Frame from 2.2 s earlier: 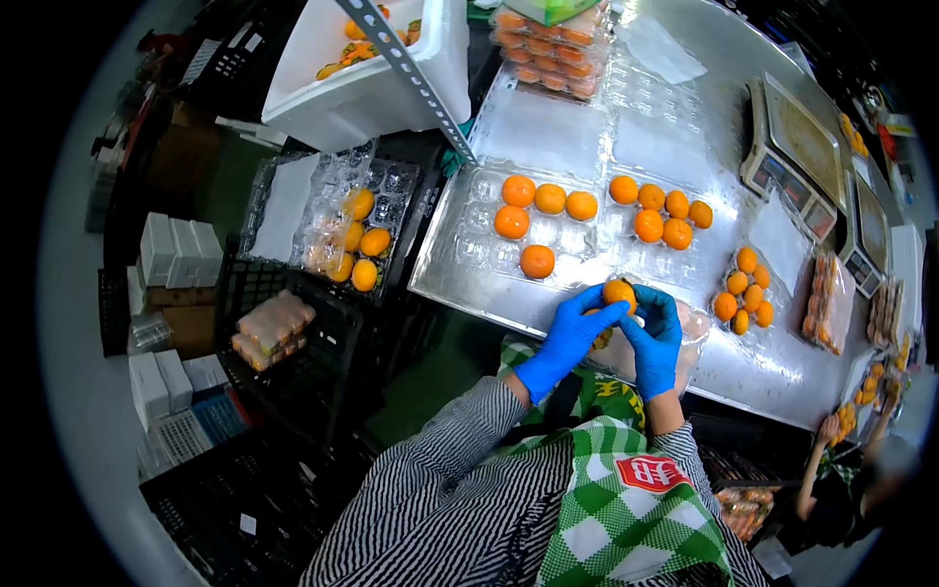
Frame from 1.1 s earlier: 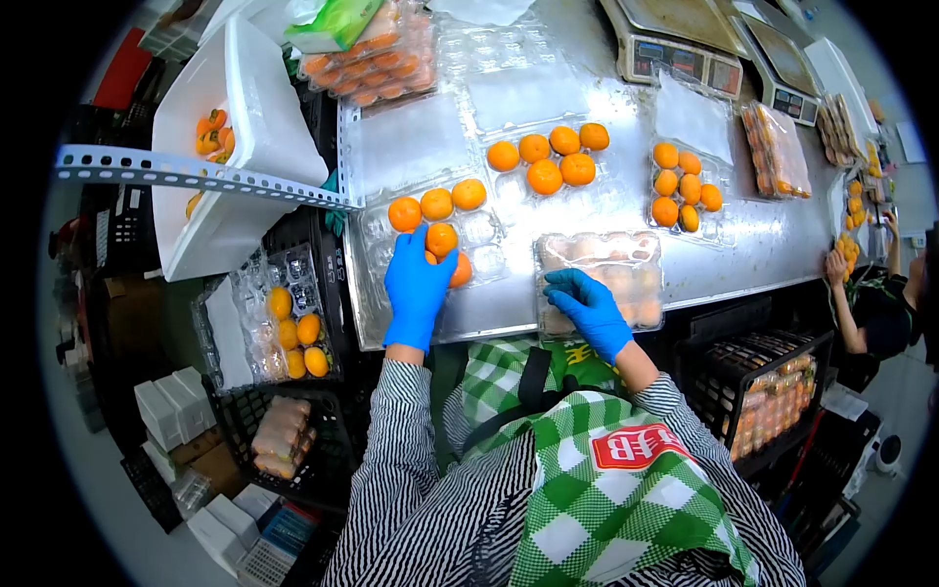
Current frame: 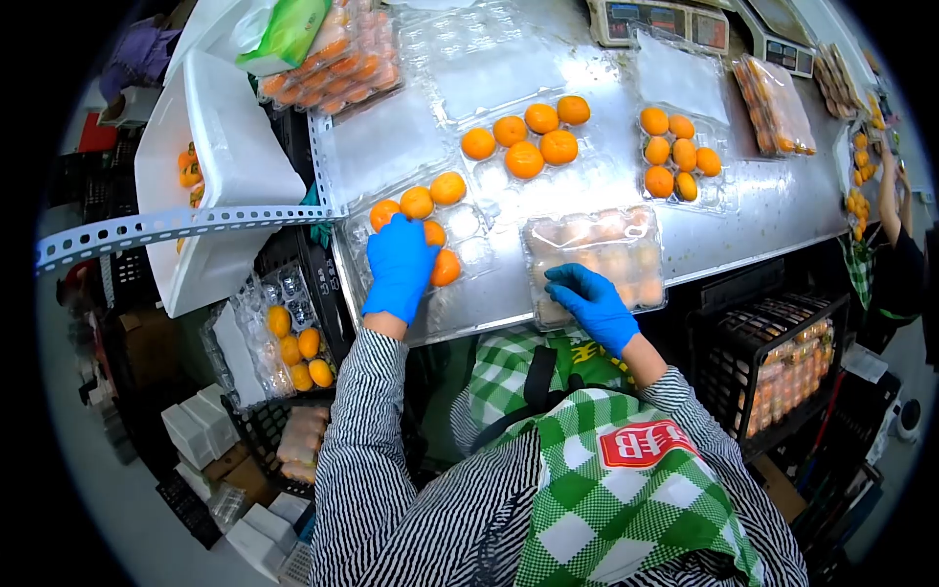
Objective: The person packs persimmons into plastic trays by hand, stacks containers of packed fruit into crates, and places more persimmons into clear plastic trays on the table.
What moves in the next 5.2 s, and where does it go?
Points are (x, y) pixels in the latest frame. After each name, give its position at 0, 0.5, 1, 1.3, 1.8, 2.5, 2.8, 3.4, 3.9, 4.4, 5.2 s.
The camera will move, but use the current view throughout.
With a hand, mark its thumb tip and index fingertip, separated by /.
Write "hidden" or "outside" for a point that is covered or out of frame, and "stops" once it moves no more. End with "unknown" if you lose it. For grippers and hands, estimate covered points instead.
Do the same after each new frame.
orange persimmon: (433, 233) (433, 233) (433, 233) (433, 233) (433, 233) (433, 233) (433, 233) (433, 233) (433, 233) (535, 194) (697, 148)
left hand: (431, 246)/(416, 232) (425, 250)/(418, 224) (426, 261)/(422, 241) (436, 286)/(424, 284) (565, 321)/(545, 325) (571, 294)/(555, 295) (572, 285)/(559, 284) (553, 304)/(546, 301) (493, 309)/(487, 306) (475, 310)/(470, 306) (580, 277)/(571, 273)
right hand: (555, 290)/(551, 277) (562, 282)/(556, 270) (556, 282)/(550, 270) (562, 282)/(555, 269) (632, 361)/(621, 312) (560, 389)/(531, 340) (566, 366)/(532, 319) (499, 290)/(482, 266) (429, 247)/(424, 212) (429, 240)/(427, 230) (710, 144)/(702, 142)

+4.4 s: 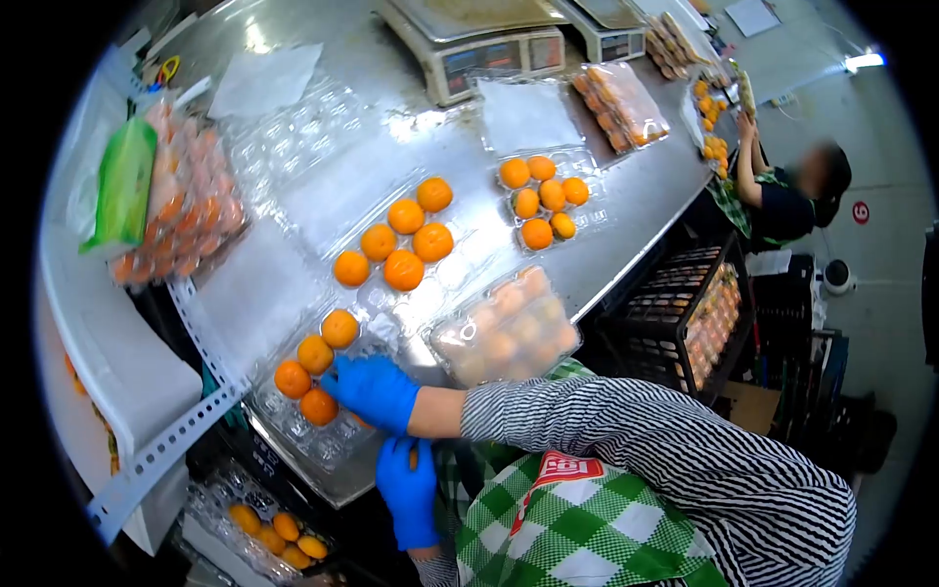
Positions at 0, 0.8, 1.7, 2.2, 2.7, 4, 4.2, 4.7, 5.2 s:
orange persimmon: (426, 305) (566, 189) (454, 217) stops
orange persimmon: (412, 458) hidden (474, 345) (474, 319) (435, 336) (435, 296) (435, 297) (461, 267) (460, 265)
left hand: (425, 440)/(418, 437) (509, 373)/(498, 371) (432, 357)/(447, 318) (499, 339)/(454, 312) (446, 354)/(427, 329) (464, 296)/(423, 284) (463, 294)/(422, 284) (485, 271)/(454, 255) (487, 271)/(452, 259)
right hand: (348, 393)/(341, 384) (582, 185)/(570, 182) (506, 355)/(475, 315) (503, 321)/(479, 331) (495, 326)/(477, 316) (526, 307)/(513, 300) (526, 308)/(512, 301) (526, 306)/(511, 297) (548, 288)/(539, 270)

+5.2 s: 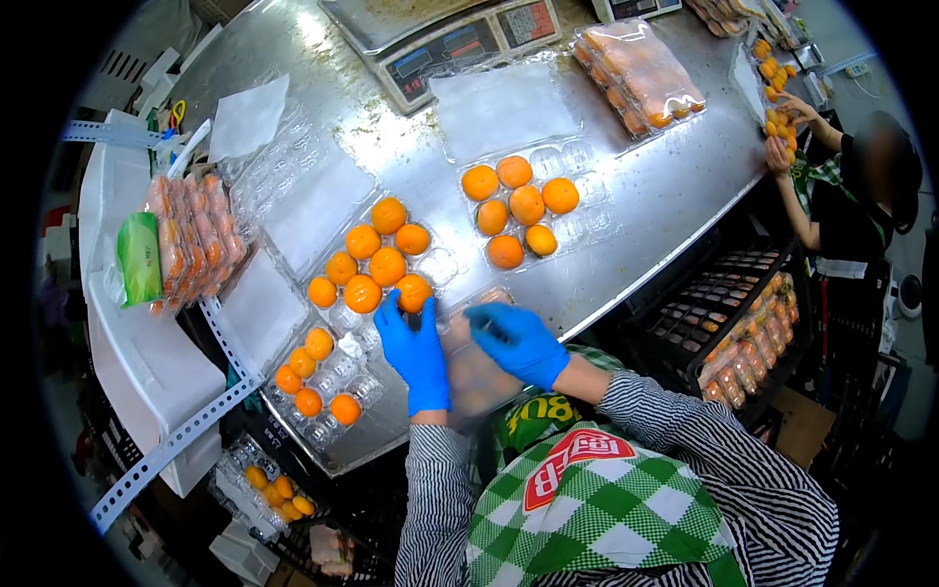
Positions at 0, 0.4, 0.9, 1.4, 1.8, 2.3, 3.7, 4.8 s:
small yellowish persimmon: (540, 239) (543, 238) (483, 287) (433, 316) (405, 341) (413, 327) (334, 324) (325, 344)
left hand: (430, 302)/(395, 291) (424, 317)/(402, 302) (499, 310)/(465, 273) (446, 346)/(402, 316) (423, 357)/(377, 334) (420, 356)/(366, 326) (341, 345)/(311, 329) (340, 352)/(308, 347)
right hand: (480, 330)/(476, 307) (548, 254)/(560, 231) (512, 277)/(483, 290) (450, 330)/(421, 295) (419, 360)/(396, 314) (430, 331)/(402, 305) (459, 333)/(449, 321) (494, 267)/(510, 242)

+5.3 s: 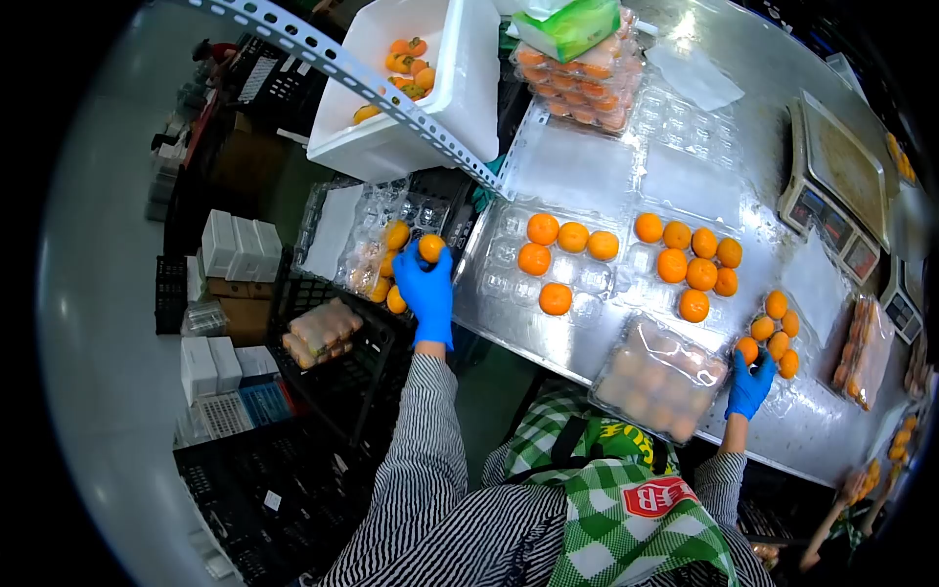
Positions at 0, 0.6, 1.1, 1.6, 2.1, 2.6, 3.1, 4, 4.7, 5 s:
orange persimmon: (747, 349) (747, 349) (754, 351) (727, 335) (721, 334) (726, 348) (724, 357) (701, 352) (650, 260) (646, 259)
left hand: (447, 250)/(422, 242) (440, 266)/(428, 257) (427, 241)/(420, 234) (664, 331)/(666, 289) (718, 356)/(726, 311) (721, 372)/(732, 325) (716, 380)/(724, 337) (693, 374)/(706, 328) (648, 276)/(652, 242) (644, 274)/(651, 241)
right hand: (739, 353)/(758, 347) (737, 352)/(758, 348) (746, 354)/(765, 350) (747, 347)/(728, 326) (733, 347)/(734, 322) (747, 355)/(728, 329) (736, 371)/(722, 346) (706, 398)/(738, 364) (735, 418)/(740, 397) (751, 424)/(758, 406)

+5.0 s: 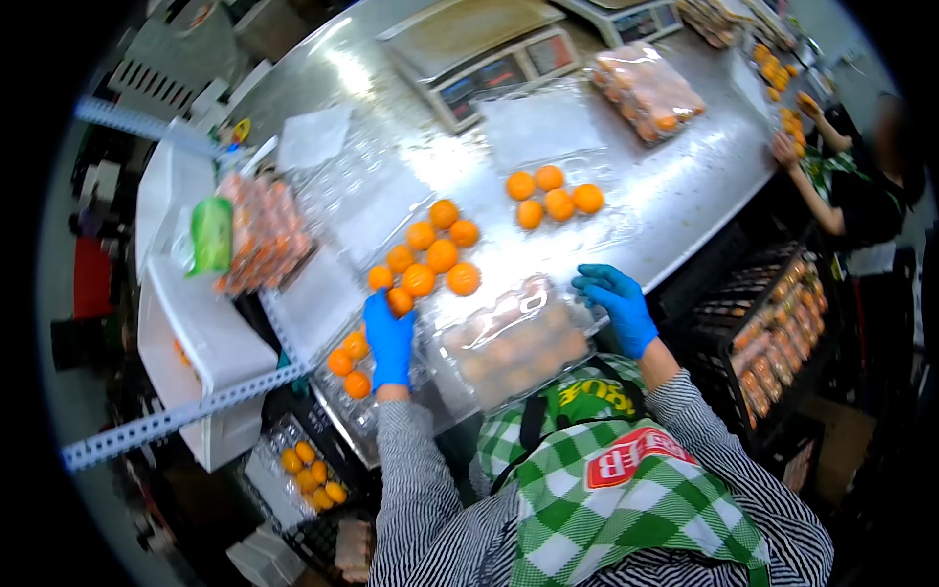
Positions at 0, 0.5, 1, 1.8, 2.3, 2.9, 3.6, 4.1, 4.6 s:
orange persimmon: (528, 214) (528, 214) (520, 211) (490, 279) (442, 305) (457, 308) (441, 301) (411, 328) (419, 322)
left hand: (410, 311)/(387, 288) (441, 313)/(423, 298) (479, 324)/(470, 311) (502, 294)/(465, 266) (447, 319)/(426, 302) (464, 327)/(436, 300) (437, 311)/(428, 290) (431, 329)/(406, 322) (435, 322)/(408, 323)
right hand: (592, 288)/(583, 268) (559, 217)/(567, 180) (524, 233)/(520, 194) (513, 269)/(492, 282) (486, 303)/(477, 294) (463, 290)/(452, 283) (453, 295)/(440, 279) (472, 300)/(464, 288) (534, 279)/(524, 278)

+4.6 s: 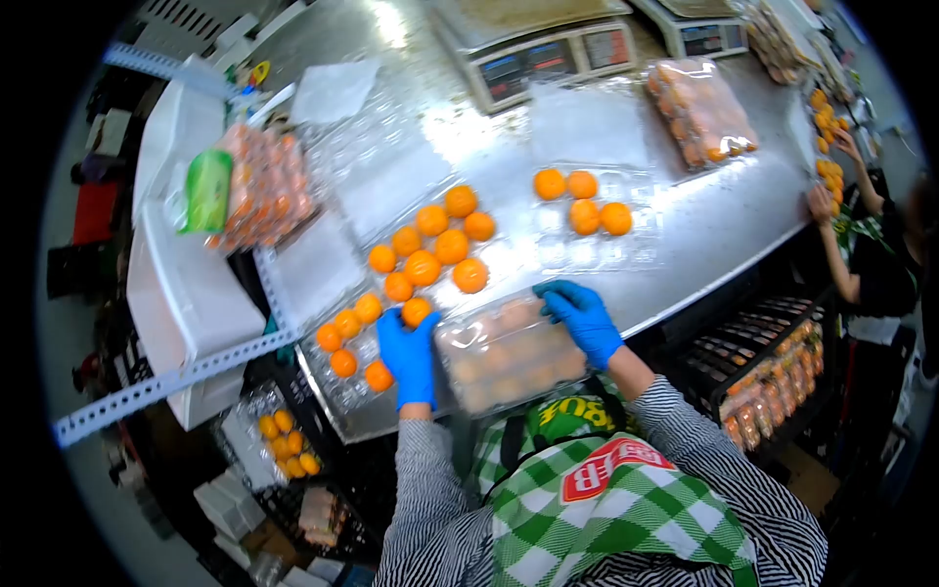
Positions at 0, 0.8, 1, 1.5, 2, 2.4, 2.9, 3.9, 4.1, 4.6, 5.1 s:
orange persimmon: (549, 183) (545, 184) (543, 179) (501, 270) (500, 281) (483, 309) (484, 308) (495, 255) stops
left hand: (434, 317)/(405, 312) (420, 324)/(390, 323) (415, 338)/(398, 329) (510, 299)/(474, 265) (486, 309)/(470, 281) (452, 303)/(484, 299) (460, 312)/(485, 314) (450, 336)/(467, 330) (456, 335)/(471, 329) (464, 332)/(478, 326) (494, 333)/(506, 328)
right hand: (548, 297)/(536, 291) (553, 196)/(550, 170) (550, 192)/(544, 163) (528, 268)/(493, 249) (506, 295)/(496, 255) (490, 337)/(475, 285) (491, 329)/(468, 287) (488, 275)/(493, 235) (504, 273)/(501, 241) (590, 236)/(610, 203) (573, 194)/(597, 179)

